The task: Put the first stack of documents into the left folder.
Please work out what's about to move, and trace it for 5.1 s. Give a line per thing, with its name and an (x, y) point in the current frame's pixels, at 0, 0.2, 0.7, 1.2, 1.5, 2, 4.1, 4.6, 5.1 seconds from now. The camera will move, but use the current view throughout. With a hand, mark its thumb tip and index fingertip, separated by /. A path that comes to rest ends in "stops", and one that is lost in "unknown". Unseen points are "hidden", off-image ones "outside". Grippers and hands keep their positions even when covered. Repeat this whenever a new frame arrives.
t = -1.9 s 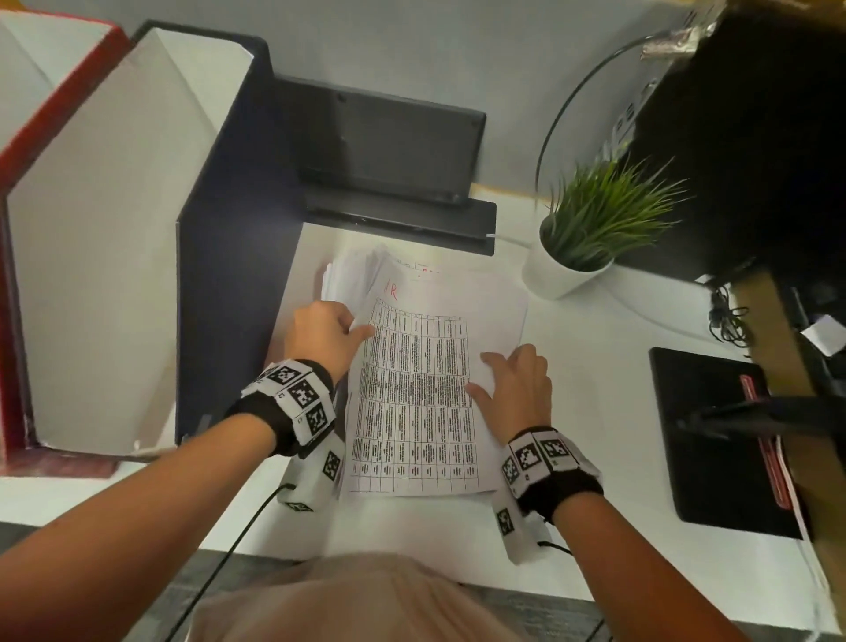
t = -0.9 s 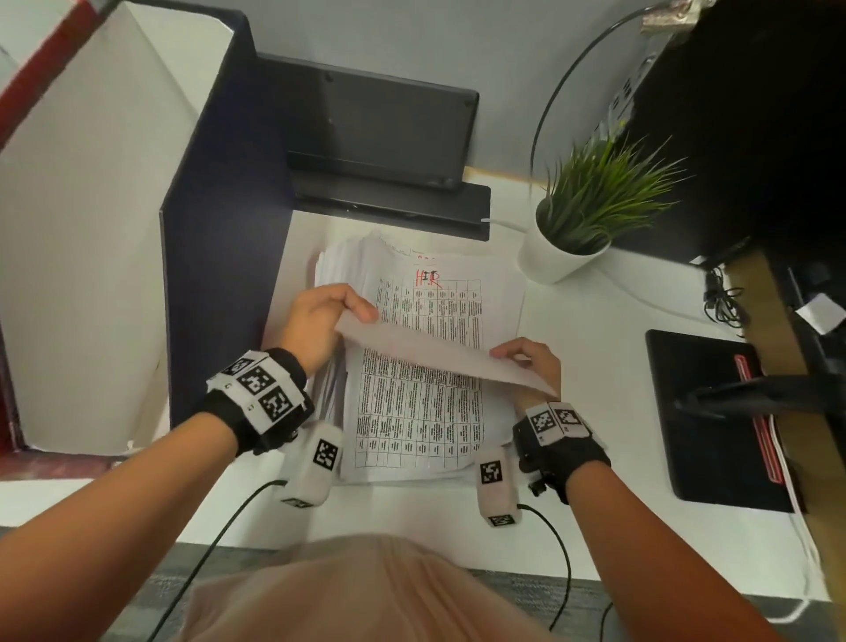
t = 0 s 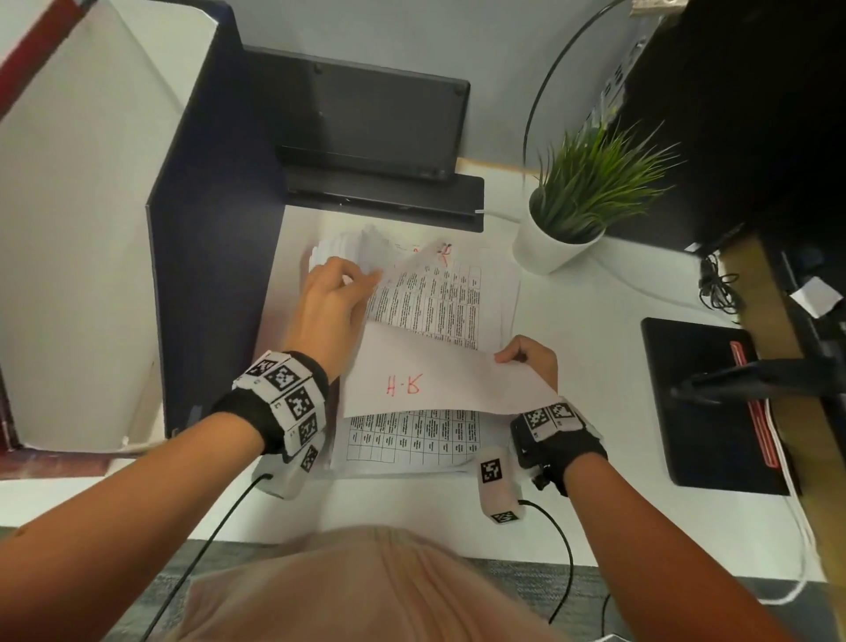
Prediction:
stack of printed sheets marked HR: (426, 381) (423, 370) (424, 381) (419, 367) (423, 369) (426, 375) (426, 377) (424, 369) (451, 325)
left hand: (361, 290)/(377, 270) (358, 315)/(377, 310) (375, 288)/(351, 305) (354, 285)/(370, 271) (353, 301)/(366, 305) (371, 296)/(354, 301) (361, 282)/(366, 271) (358, 304)/(361, 307) (408, 298)/(399, 275)
right hand: (503, 368)/(499, 364) (492, 352)/(519, 320) (500, 366)/(510, 367) (502, 365)/(506, 362) (514, 344)/(522, 317) (492, 365)/(497, 362) unknown

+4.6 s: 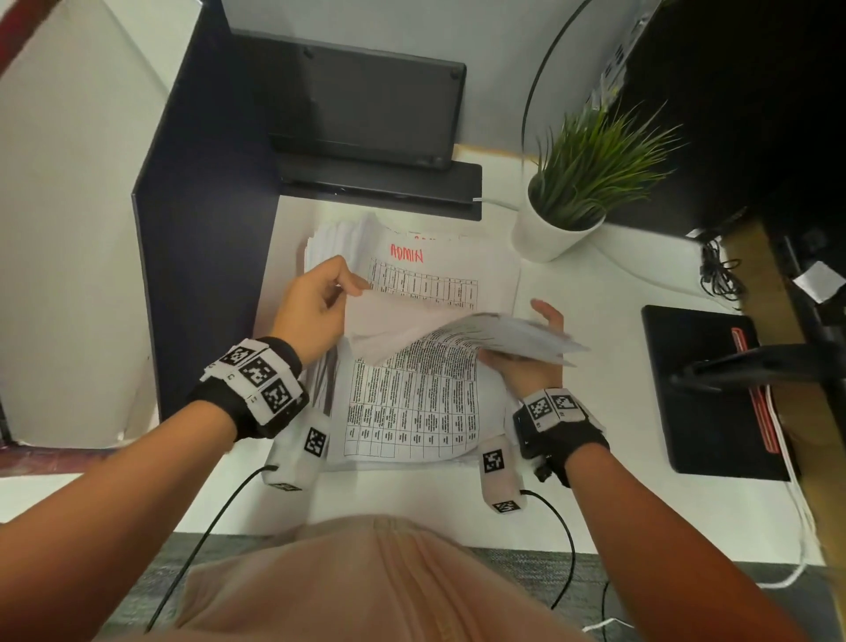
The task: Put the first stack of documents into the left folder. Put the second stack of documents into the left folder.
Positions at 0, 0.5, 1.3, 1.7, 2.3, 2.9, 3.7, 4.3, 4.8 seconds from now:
stack of printed sheets marked HR: (423, 360) (450, 314) (453, 268) (382, 116) outside outside outside hidden hidden
stack of printed sheets marked ADMIN: (430, 275) (430, 275) (430, 275) (430, 275) (430, 275) (430, 275) (430, 275) (430, 275) (416, 359)
left hand: (355, 295)/(357, 297) (405, 288)/(396, 264) (400, 270)/(393, 267) (281, 168)/(251, 203) outside (0, 319)/outside (323, 184)/(338, 184) (362, 306)/(348, 318) (350, 299)/(363, 301)
right hand: (481, 350)/(518, 313) (509, 302)/(513, 284) (497, 280)/(509, 254) (471, 262)/(490, 227) (476, 350)/(510, 310) (465, 353)/(507, 316) (470, 348)/(509, 308) (466, 348)/(511, 307) (463, 343)/(526, 298)

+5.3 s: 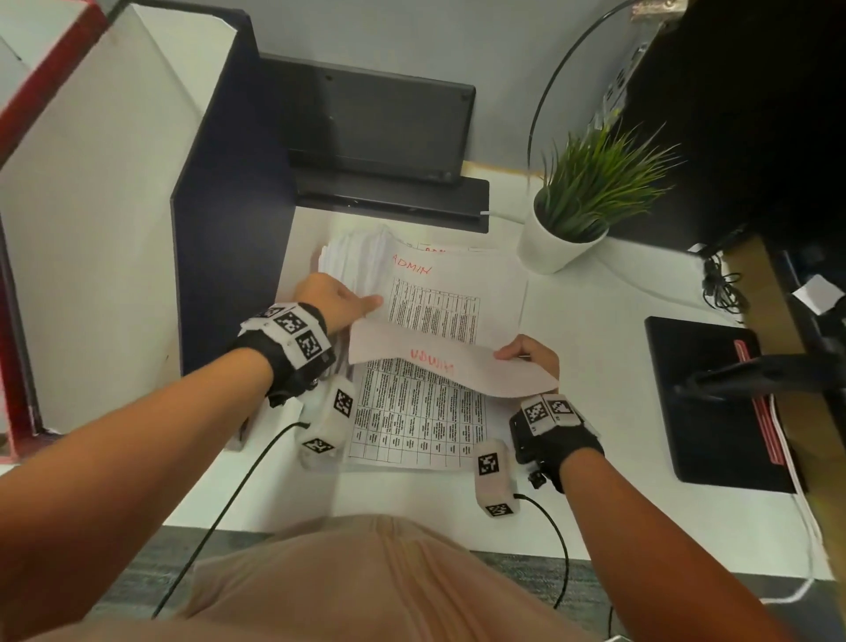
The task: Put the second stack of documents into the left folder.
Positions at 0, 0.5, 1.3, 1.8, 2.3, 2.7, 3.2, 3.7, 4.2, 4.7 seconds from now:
stack of printed sheets marked ADMIN: (426, 368) (428, 369) (431, 365) (431, 365) (430, 366) (435, 368) (434, 374) (435, 369) (439, 374) (455, 322)
left hand: (377, 297)/(359, 309) (368, 296)/(369, 309) (370, 273)/(359, 299) (373, 304)/(360, 316) (372, 289)/(373, 287) (365, 312)/(378, 317) (380, 300)/(363, 308) (389, 304)/(393, 301) (370, 315)/(375, 312) (407, 294)/(397, 257)
right hand: (502, 361)/(509, 363) (502, 362)/(504, 354) (503, 374)/(503, 365) (500, 370)/(500, 353) (487, 358)/(506, 359) (485, 355)/(517, 333) (500, 373)/(504, 362) (492, 358)/(515, 365) (489, 357)/(505, 349) (509, 302)/(520, 285)

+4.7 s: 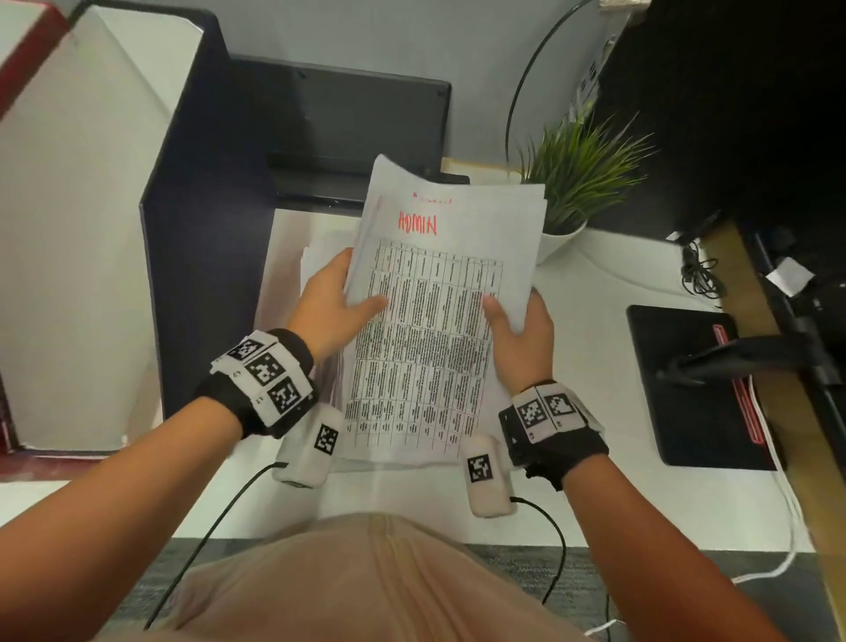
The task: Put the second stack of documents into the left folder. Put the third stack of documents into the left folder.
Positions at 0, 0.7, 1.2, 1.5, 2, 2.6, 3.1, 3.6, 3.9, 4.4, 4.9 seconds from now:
stack of printed sheets marked ADMIN: (436, 318) (443, 273) (419, 205) (93, 121) (53, 236) (154, 296) (130, 349) stops
left hand: (389, 292)/(378, 255) (383, 269)/(376, 239) (349, 231)/(345, 215) (63, 135)/(62, 147) (63, 249)/(16, 246) (153, 302)/(126, 294) (240, 153)/(269, 148) (366, 318)/(339, 333) (353, 307)/(345, 326) (354, 302)/(364, 306) (352, 288)/(343, 306)
right hand: (491, 296)/(501, 279) (487, 284)/(506, 263) (479, 246)/(503, 216) (454, 283)/(470, 259) (458, 352)/(496, 316) (459, 358)/(505, 319) (454, 356)/(502, 316) (452, 361)/(499, 319) (455, 364)/(481, 307) (457, 348)/(515, 300) (488, 359)/(488, 359)

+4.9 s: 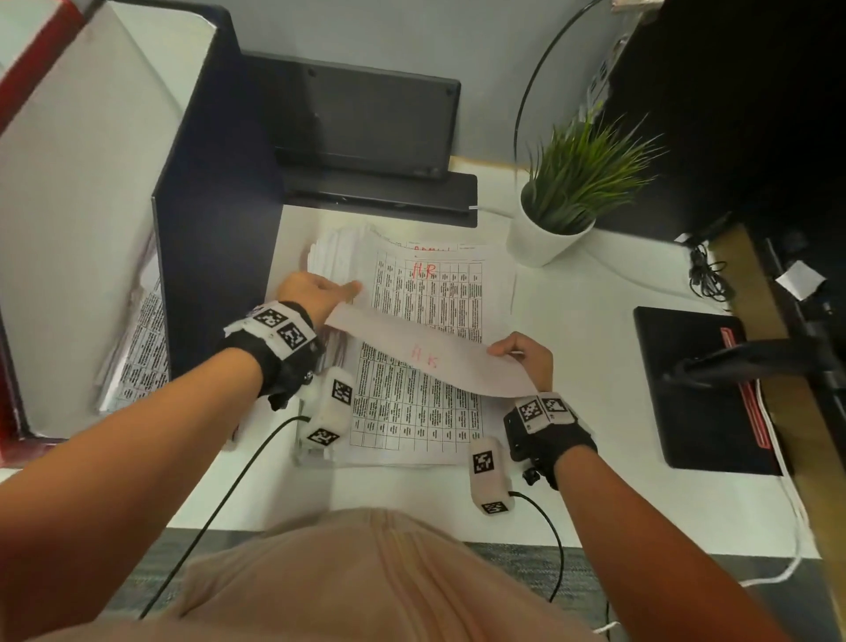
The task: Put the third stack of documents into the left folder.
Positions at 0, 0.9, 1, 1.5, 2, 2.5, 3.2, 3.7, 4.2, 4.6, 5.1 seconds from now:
left hand: (359, 284)/(349, 302) (356, 297)/(367, 296) (351, 297)/(364, 295) (373, 296)/(352, 301) (367, 276)/(373, 267) (338, 278)/(358, 279) (349, 301)/(348, 300) (364, 307)/(366, 280) (353, 304)/(385, 307) (339, 268)/(370, 287) (375, 301)/(379, 288)
right hand: (493, 358)/(493, 358) (480, 344)/(519, 311) (479, 343)/(493, 338) (493, 347)/(494, 345) (479, 343)/(494, 338) (483, 349)/(490, 348) (487, 362)/(491, 347) (483, 354)/(505, 359) (479, 346)/(525, 318) (493, 356)/(496, 356) (498, 357)/(503, 340)

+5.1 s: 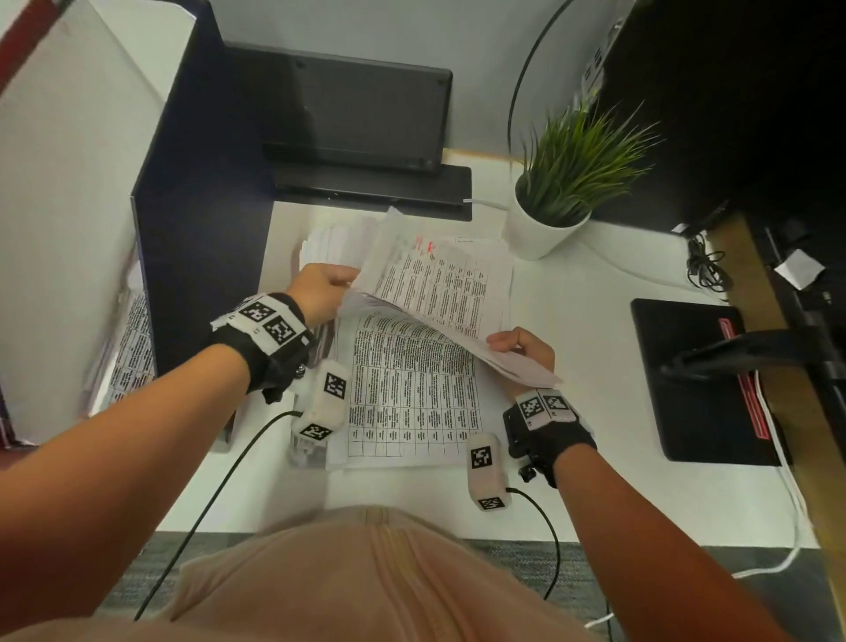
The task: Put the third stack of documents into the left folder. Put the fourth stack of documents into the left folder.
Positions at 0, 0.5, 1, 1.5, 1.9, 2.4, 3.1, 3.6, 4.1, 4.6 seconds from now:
stack of printed sheets marked HR: (420, 351) (422, 354) (464, 232) (451, 240) (452, 167) outside outside outside outside outside
left hand: (368, 298)/(373, 285) (349, 293)/(371, 296) (385, 226)/(373, 181) (391, 247)/(380, 226) (363, 219)/(361, 226) outside outside outside (236, 119)/(252, 110) (361, 299)/(341, 315)
right hand: (494, 353)/(498, 336) (474, 327)/(494, 332) (537, 227)/(560, 205) (478, 258)/(500, 245) (499, 224)/(505, 215) (485, 335)/(514, 314) (477, 360)/(504, 331) (475, 361)/(505, 329) (468, 358)/(501, 324) (455, 360)/(503, 318)

